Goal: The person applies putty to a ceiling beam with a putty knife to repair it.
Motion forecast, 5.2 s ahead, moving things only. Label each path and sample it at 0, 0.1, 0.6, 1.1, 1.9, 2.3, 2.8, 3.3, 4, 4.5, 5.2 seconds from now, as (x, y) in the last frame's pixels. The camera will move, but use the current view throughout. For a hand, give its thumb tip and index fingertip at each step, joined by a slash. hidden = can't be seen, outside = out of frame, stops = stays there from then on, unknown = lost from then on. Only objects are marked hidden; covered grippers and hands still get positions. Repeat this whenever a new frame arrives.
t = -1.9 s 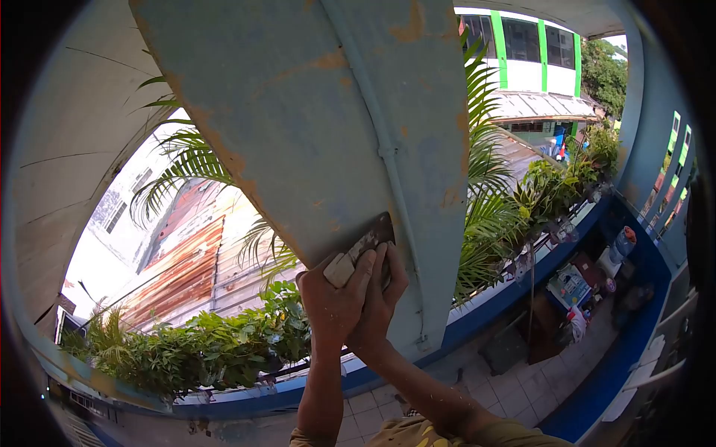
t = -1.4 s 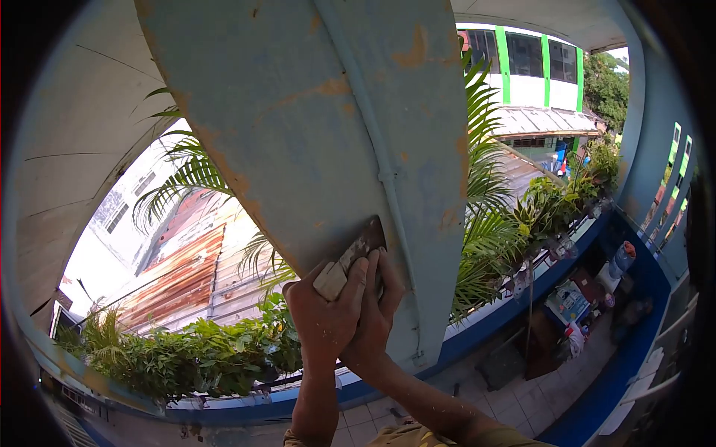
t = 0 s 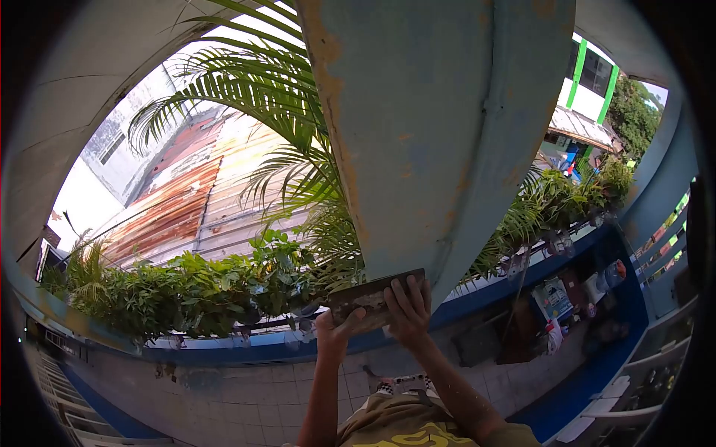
wide metal putty scraper with wooden grip: (377, 299) (378, 299) (376, 300) (370, 307) (367, 303) (364, 301) (364, 305) (361, 300) (362, 298) (359, 296) (353, 285)
left hand: (360, 311)/(359, 305) (362, 306)/(359, 301) (356, 305)/(355, 301) (347, 311)/(347, 309) (342, 312)/(339, 306) (339, 306)/(338, 304) (338, 306)/(337, 303) (336, 306)/(334, 304) (336, 303)/(334, 298) (332, 298)/(329, 296) (322, 288)/(321, 283)
right hand: (396, 306)/(386, 291) (397, 303)/(388, 289) (397, 304)/(390, 289) (409, 288)/(410, 296) (408, 276)/(414, 297) (404, 276)/(412, 296) (402, 279)/(409, 300) (404, 276)/(411, 299) (404, 270)/(412, 292) (403, 263)/(410, 287) (399, 254)/(404, 274)

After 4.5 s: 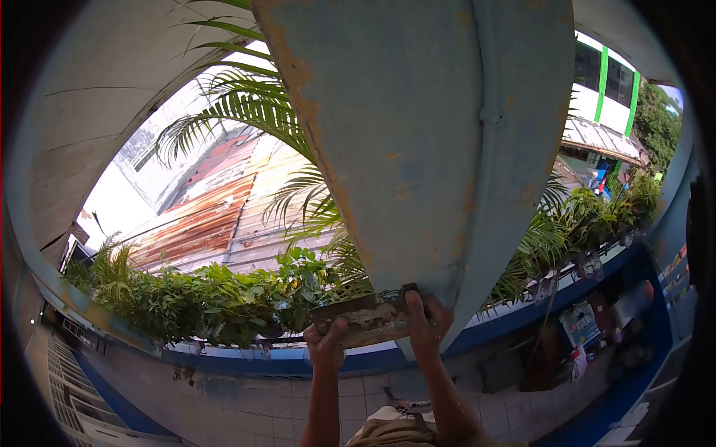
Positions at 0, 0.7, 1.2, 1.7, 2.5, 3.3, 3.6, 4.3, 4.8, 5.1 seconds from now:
wide metal putty scraper with wooden grip: (367, 317) (360, 305) (388, 325) (385, 307) (392, 314) (391, 310) (391, 314) (393, 313) (390, 304) (385, 363)
left hand: (341, 318)/(339, 316) (330, 307)/(331, 302) (365, 324)/(365, 321) (359, 309)/(357, 307) (365, 318)/(364, 317) (363, 312)/(362, 312) (362, 315)/(362, 316) (364, 312)/(361, 313) (357, 309)/(355, 310) (364, 356)/(363, 357)
right hand: (413, 287)/(421, 311) (407, 276)/(413, 298) (431, 303)/(434, 323) (435, 282)/(439, 308) (441, 289)/(446, 315) (441, 282)/(444, 311) (440, 285)/(445, 315) (440, 286)/(449, 315) (441, 275)/(453, 308) (427, 352)/(434, 356)

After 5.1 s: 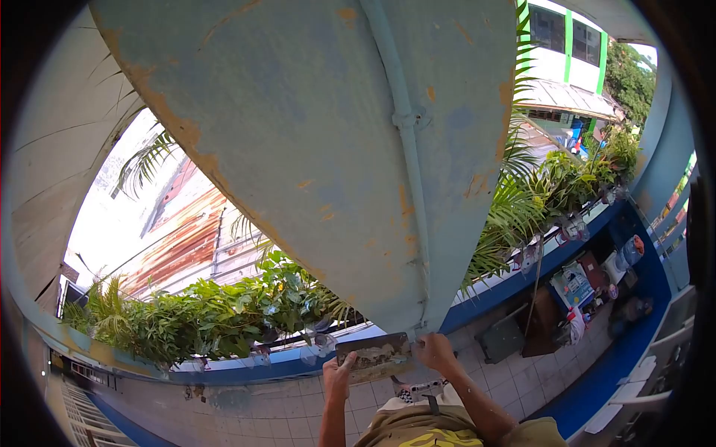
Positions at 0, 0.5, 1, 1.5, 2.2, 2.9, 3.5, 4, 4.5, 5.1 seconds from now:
wide metal putty scraper with wooden grip: (373, 356) (368, 366) (364, 369) (378, 359) (375, 299) (380, 300) (379, 300) (386, 294) (380, 302) (385, 303)
left hand: (350, 352)/(351, 353) (357, 365)/(357, 362) (353, 369)/(354, 365) (363, 359)/(362, 358) (386, 310)/(374, 301) (391, 303)/(382, 298) (381, 304)/(374, 301) (387, 300)/(382, 295) (388, 301)/(380, 302) (393, 305)/(385, 303)
right hand: (412, 340)/(420, 343) (340, 301)/(367, 264) (336, 306)/(371, 261) (371, 397)/(378, 356) (352, 316)/(390, 294) (361, 313)/(396, 292) (360, 316)/(393, 291) (366, 309)/(402, 286) (359, 317)/(394, 295) (365, 316)/(395, 296)

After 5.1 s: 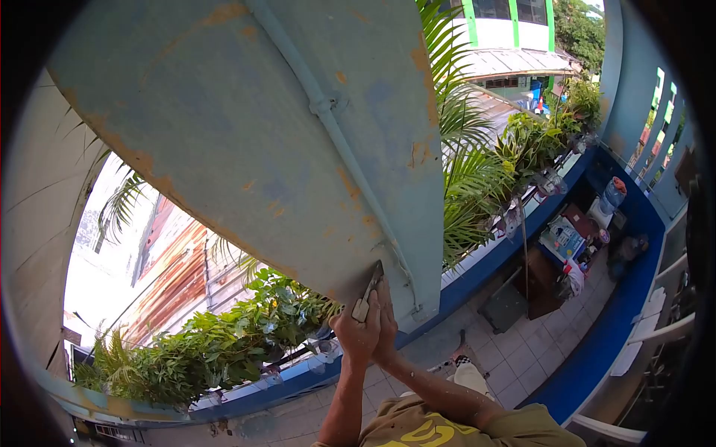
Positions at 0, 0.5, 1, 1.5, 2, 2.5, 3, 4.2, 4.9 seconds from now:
wide metal putty scraper with wooden grip: (368, 293) (376, 285) (367, 288) (368, 284) (379, 276) (366, 296) (385, 284) (378, 292) (387, 286)
left hand: (375, 292)/(368, 292) (379, 289)/(372, 288) (370, 285)/(365, 287) (371, 285)/(365, 288) (379, 278)/(373, 280) (376, 291)/(369, 291) (388, 284)/(381, 287) (381, 290)/(374, 291) (388, 287)/(382, 287)
right hand: (353, 310)/(377, 284) (362, 301)/(386, 276) (359, 302)/(382, 275) (355, 302)/(383, 272) (362, 296)/(388, 269) (357, 308)/(383, 282) (366, 302)/(391, 277) (361, 308)/(387, 283) (365, 305)/(397, 280)

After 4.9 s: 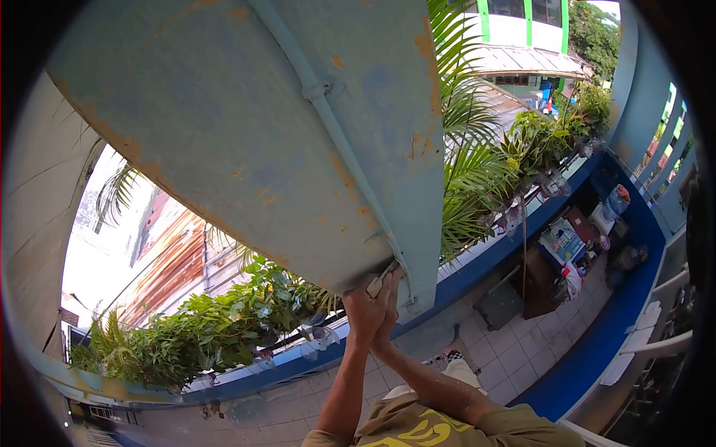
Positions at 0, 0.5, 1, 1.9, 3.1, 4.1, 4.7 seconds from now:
wide metal putty scraper with wooden grip: (381, 278) (364, 285) (371, 280) (348, 313) (473, 293) (474, 205) (465, 183)
left hand: (382, 279)/(376, 279) (372, 281)/(365, 282) (372, 284)/(363, 286) (341, 326)/(332, 305) (376, 250)/(266, 244) (370, 215)/(263, 215) (377, 245)/(274, 224)
right hand: (359, 296)/(392, 272) (353, 298)/(378, 275) (353, 298)/(376, 274) (359, 323)/(360, 295) (472, 290)/(474, 280) (472, 210)/(481, 193) (460, 189)/(469, 170)

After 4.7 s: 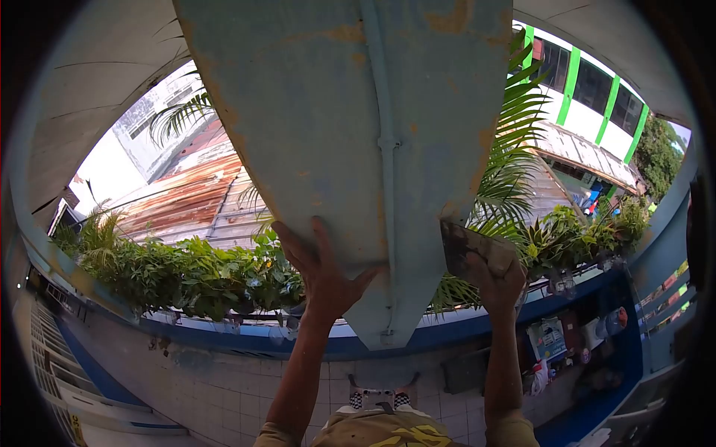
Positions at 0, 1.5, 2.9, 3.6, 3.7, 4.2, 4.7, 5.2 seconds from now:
wide metal putty scraper with wooden grip: (475, 253) (452, 254) (450, 314) (335, 283) (337, 277) (354, 271) (355, 269) (391, 359)
left hand: (383, 271)/(310, 217) (392, 279)/(330, 245) (370, 318)/(345, 292) (343, 294)/(335, 280) (342, 291)/(336, 277) (356, 281)/(340, 278) (358, 281)/(344, 273) (398, 248)/(378, 253)
right hand: (469, 255)/(484, 243) (452, 260)/(468, 254) (447, 318)/(451, 309) (312, 289)/(358, 271) (312, 285)/(361, 271) (326, 279)/(379, 271) (326, 280)/(381, 270) (391, 358)/(397, 347)

